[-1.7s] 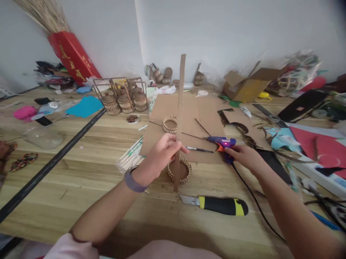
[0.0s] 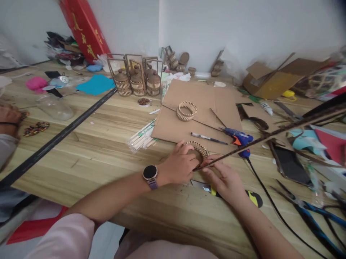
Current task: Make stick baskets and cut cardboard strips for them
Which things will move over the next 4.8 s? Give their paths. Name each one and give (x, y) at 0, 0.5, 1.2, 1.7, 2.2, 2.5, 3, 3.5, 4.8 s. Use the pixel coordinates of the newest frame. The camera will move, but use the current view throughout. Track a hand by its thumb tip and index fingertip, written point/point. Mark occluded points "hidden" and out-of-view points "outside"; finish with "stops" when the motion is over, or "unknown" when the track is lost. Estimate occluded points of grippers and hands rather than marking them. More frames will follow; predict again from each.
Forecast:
long cardboard strip: (268, 137) (266, 122) (284, 114) (281, 113) (277, 103) (273, 91) (207, 88) (183, 132) (183, 132)
blue hot glue gun: (241, 139) (241, 139) (241, 139) (241, 138) (251, 154) (256, 160) (253, 161) (258, 167) hidden
left hand: (192, 170)/(195, 168) (201, 171)/(195, 168) (199, 170)/(193, 171) (198, 170)/(193, 171) (201, 170)/(200, 164) (206, 162)/(203, 166) (163, 133)/(163, 140) (199, 167)/(194, 165) (233, 199)/(232, 203)
right hand: (204, 168)/(201, 168) (202, 166)/(200, 168) (242, 141)/(248, 149) (239, 144)/(246, 149) (236, 162)/(241, 164) (238, 164)/(238, 164) (238, 166)/(234, 164) (239, 172)/(235, 170) unknown

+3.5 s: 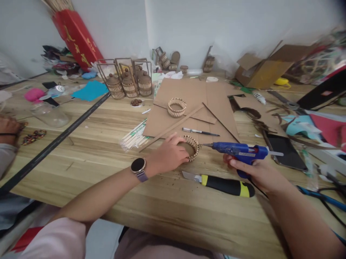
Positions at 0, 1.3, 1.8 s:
blue hot glue gun: (243, 153) hidden (235, 148)
black and yellow utility knife: (221, 183) (211, 187) (202, 184)
left hand: (189, 159)/(185, 159) (220, 187)/(220, 192) (220, 177)/(208, 186)

